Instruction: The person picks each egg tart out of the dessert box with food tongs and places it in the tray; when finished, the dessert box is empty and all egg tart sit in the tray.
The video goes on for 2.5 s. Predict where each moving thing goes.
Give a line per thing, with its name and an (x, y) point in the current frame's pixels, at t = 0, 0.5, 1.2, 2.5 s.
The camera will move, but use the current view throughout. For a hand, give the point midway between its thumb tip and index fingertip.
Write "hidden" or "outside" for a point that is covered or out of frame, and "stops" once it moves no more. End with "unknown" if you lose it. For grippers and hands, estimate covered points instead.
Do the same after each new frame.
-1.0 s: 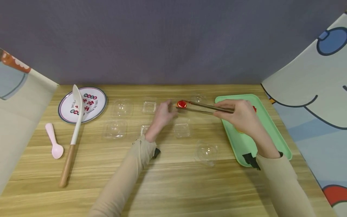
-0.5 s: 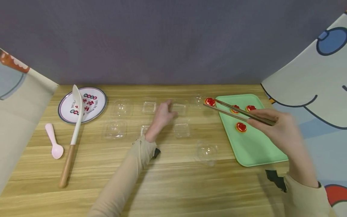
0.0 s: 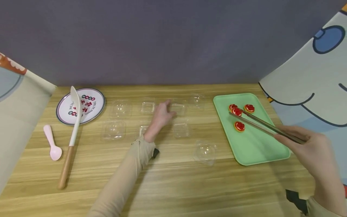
metal food tongs: (267, 127) (281, 138) (284, 142) (225, 136)
egg tart with red topping: (237, 112) (251, 120) (255, 123) (255, 124)
right hand: (280, 133) (293, 143) (296, 147) (236, 145)

